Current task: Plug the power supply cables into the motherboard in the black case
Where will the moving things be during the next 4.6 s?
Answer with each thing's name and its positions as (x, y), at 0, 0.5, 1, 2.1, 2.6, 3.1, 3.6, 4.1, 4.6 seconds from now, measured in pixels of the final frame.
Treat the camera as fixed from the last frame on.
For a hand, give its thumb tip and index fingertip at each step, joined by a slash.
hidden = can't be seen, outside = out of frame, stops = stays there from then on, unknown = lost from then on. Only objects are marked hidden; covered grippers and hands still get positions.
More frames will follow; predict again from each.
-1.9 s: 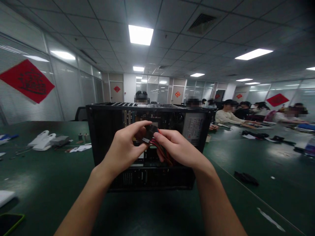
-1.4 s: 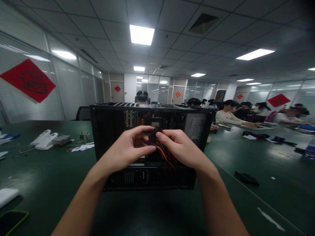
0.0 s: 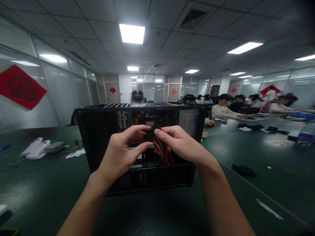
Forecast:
multicolored power supply cable bundle: hidden hidden hidden hidden (156, 151) (161, 152) stops
left hand: (154, 145)/(150, 130) (146, 144)/(143, 128) (149, 154)/(147, 129) (141, 140)/(143, 137) (140, 146)/(143, 145) (143, 147)/(147, 146) (144, 148)/(148, 146) (144, 147)/(147, 145) (143, 147)/(145, 147)
right hand: (153, 132)/(156, 147) (143, 140)/(143, 144) (145, 149)/(143, 151) (156, 133)/(146, 125) (160, 144)/(155, 142) (156, 148)/(154, 145) (155, 150)/(154, 147) (155, 151)/(153, 148) (154, 149)/(151, 146)

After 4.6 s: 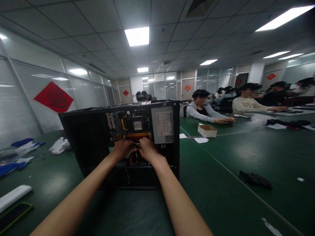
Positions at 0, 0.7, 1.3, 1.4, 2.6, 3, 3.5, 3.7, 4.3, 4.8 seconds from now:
black computer case: (124, 146) (124, 146) (124, 146) (124, 146) (124, 146) (124, 146) (121, 156) (121, 158) (129, 141) (135, 133)
multicolored power supply cable bundle: (134, 155) (132, 155) (128, 155) (128, 155) (117, 161) (115, 177) stops
left hand: (134, 147)/(136, 147) (135, 147)/(137, 145) (136, 146)/(139, 146) (136, 146)/(138, 147) (122, 152)/(120, 160) (121, 169)/(113, 169) (117, 176)/(110, 174) (116, 180)/(109, 178) (125, 159)/(118, 160) (134, 147)/(126, 147)
right hand: (142, 149)/(139, 146) (144, 144)/(141, 144) (145, 145)/(141, 144) (145, 145)/(142, 144) (141, 153)/(148, 155) (140, 169)/(157, 166) (140, 178)/(156, 175) (140, 181)/(157, 178) (144, 159)/(156, 157) (148, 145)/(157, 144)

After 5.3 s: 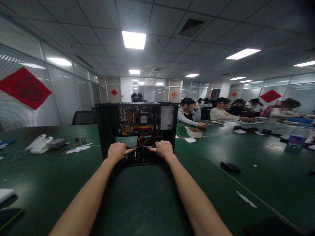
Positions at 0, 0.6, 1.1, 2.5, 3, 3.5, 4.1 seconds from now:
black computer case: (137, 134) (132, 147) (133, 140) (135, 132) (131, 145) (127, 149) (125, 145)
left hand: (134, 147)/(124, 151) (129, 171)/(116, 171) (131, 162)/(119, 161) (134, 148)/(124, 149) (129, 171)/(115, 172) (118, 163)/(114, 169) (119, 156)/(115, 161)
right hand: (147, 148)/(157, 147) (149, 171)/(162, 166) (149, 160)/(161, 158) (147, 148)/(156, 146) (148, 169)/(161, 164) (146, 170)/(159, 165) (145, 162)/(156, 159)

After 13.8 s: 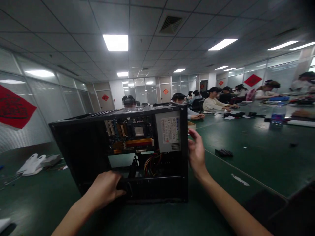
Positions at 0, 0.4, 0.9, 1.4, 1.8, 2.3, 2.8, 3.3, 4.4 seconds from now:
black computer case: (125, 157) (130, 158) (131, 151) (134, 144) (135, 142) (135, 140) (132, 140) (133, 139) (130, 141)
left hand: (124, 192)/(122, 182) (123, 188)/(114, 186) (132, 180)/(121, 178) (135, 169)/(121, 171) (136, 163)/(124, 163) (137, 156)/(128, 159) (135, 160)/(125, 166) (135, 160)/(123, 165) (134, 158)/(123, 161)

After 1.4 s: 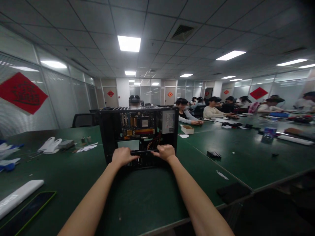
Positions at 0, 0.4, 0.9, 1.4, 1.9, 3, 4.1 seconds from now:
black computer case: (140, 138) (140, 136) (140, 135) (138, 134) (139, 133) (137, 135) (141, 145)
multicolored power supply cable bundle: (153, 144) (153, 144) (153, 144) (153, 144) (153, 144) (153, 144) (158, 150)
left hand: (140, 157)/(128, 157) (141, 152)/(130, 152) (141, 148)/(133, 150) (140, 150)/(131, 154) (140, 150)/(129, 153) (139, 148)/(130, 151) (141, 160)/(128, 163)

